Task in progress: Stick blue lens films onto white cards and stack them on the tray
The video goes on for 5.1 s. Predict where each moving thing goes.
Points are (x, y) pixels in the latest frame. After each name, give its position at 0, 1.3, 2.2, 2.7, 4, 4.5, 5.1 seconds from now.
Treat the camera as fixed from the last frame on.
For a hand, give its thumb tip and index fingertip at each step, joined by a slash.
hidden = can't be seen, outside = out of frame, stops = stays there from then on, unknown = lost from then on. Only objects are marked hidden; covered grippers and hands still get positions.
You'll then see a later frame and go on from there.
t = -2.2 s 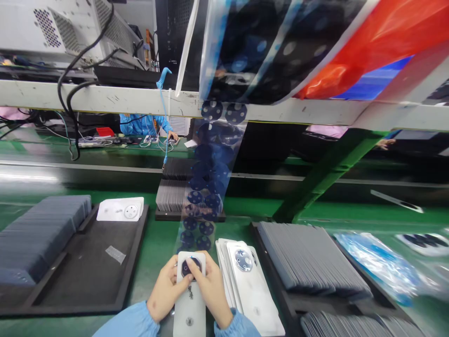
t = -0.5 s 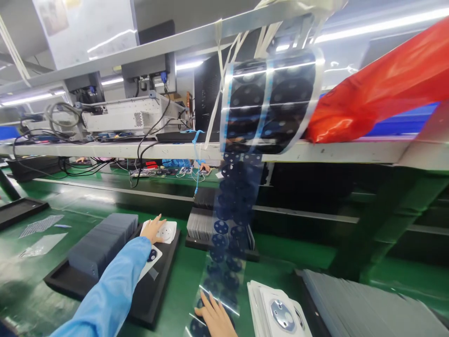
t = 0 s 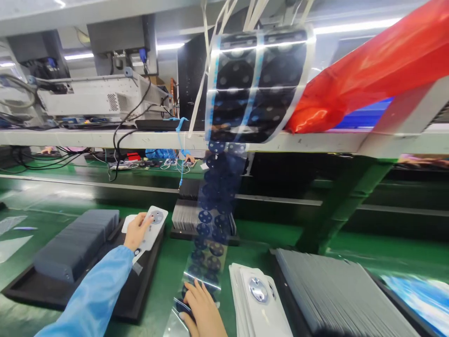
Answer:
white card with round lens area: (124, 264) (124, 264) (124, 264) (124, 264) (124, 264) (123, 263) (147, 252)
white card with round lens area: (148, 232) (170, 284) (192, 291) (194, 294) (187, 302) (183, 293) (192, 292)
round blue lens film: (136, 250) (136, 250) (136, 250) (136, 250) (136, 250) (135, 252) (156, 232)
round blue lens film: hidden outside (197, 277) (198, 278) (193, 282) (193, 268) (200, 266)
clear strip of blue lens films: (213, 229) (206, 219) (214, 202) stops
left hand: (155, 220)/(153, 220) (182, 262)/(180, 266) (191, 277)/(189, 270) (192, 279)/(190, 272) (195, 280)/(187, 279) (133, 265)/(125, 251) (144, 246)/(143, 241)
right hand: (186, 316)/(181, 307) (177, 330)/(179, 328) (198, 273)/(204, 277) (197, 273)/(207, 277) (197, 273)/(201, 274) (193, 287)/(200, 279) (204, 292)/(203, 286)

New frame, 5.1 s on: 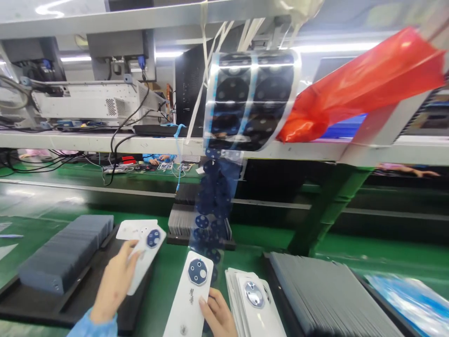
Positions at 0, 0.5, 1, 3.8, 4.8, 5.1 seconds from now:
white card with round lens area: (190, 298) (228, 308) (232, 322) (258, 298) stops
white card with round lens area: (133, 229) (133, 229) (133, 229) (196, 297) (178, 295) (176, 291)
round blue lens film: (197, 271) (228, 280) (232, 304) (259, 287) stops
round blue lens film: hidden hidden hidden hidden (198, 287) (204, 300)
clear strip of blue lens films: (213, 213) (213, 213) (213, 213) (210, 223) (207, 212) (211, 219)
left hand: (140, 252)/(139, 247) (222, 301)/(223, 308) (228, 312)/(222, 313) (194, 284)/(193, 293) (186, 271)/(192, 277) (175, 263)/(176, 260)
right hand: (202, 297)/(201, 292) (234, 302)/(247, 290) (236, 291)/(235, 285) (218, 274)/(220, 269) (210, 290)/(204, 289) (203, 291)/(205, 295)

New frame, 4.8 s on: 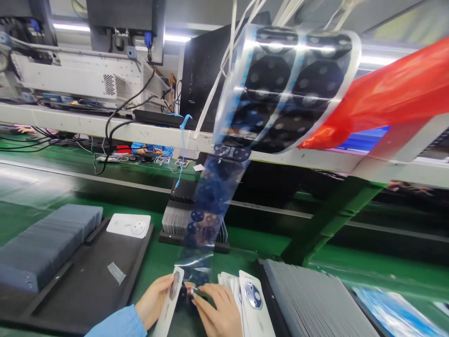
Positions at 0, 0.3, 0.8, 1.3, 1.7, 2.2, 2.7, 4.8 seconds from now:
white card with round lens area: (168, 304) (166, 298) (179, 307) (185, 313) (186, 314) (186, 318) (183, 318) (257, 320)
round blue lens film: (191, 295) (197, 311) (184, 292) (189, 290) (188, 292) (189, 291) (186, 290) (254, 304)
clear strip of blue lens films: (209, 215) (214, 225) (212, 206) (212, 206) (212, 206) (212, 206) (212, 206) hidden
left hand: (179, 276)/(184, 282) (166, 267)/(167, 262) (174, 276)/(176, 273) (177, 282)/(177, 277) (177, 283)/(178, 276) (177, 283)/(178, 277) (179, 286)/(177, 284) (133, 228)/(134, 219)
right hand: (204, 299)/(196, 297) (196, 300)/(197, 304) (185, 281)/(187, 279) (188, 282)/(190, 284) (188, 284)/(190, 285) (188, 284)/(191, 286) (183, 289)/(187, 288) unknown

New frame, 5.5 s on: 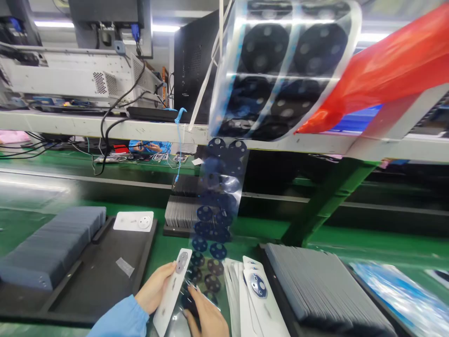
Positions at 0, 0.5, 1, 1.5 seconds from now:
white card with round lens area: (173, 291) (175, 298) (188, 296) (190, 298)
round blue lens film: hidden (185, 324) (194, 279) (199, 277)
clear strip of blue lens films: (214, 220) (216, 219) (219, 200) (219, 200)
left hand: (180, 264)/(181, 271) (180, 270)/(183, 277) (184, 276)/(182, 272) (187, 277)/(185, 275)
right hand: (191, 308)/(189, 287) (188, 334)/(190, 325) (194, 275)/(200, 277) (199, 271)/(204, 265)

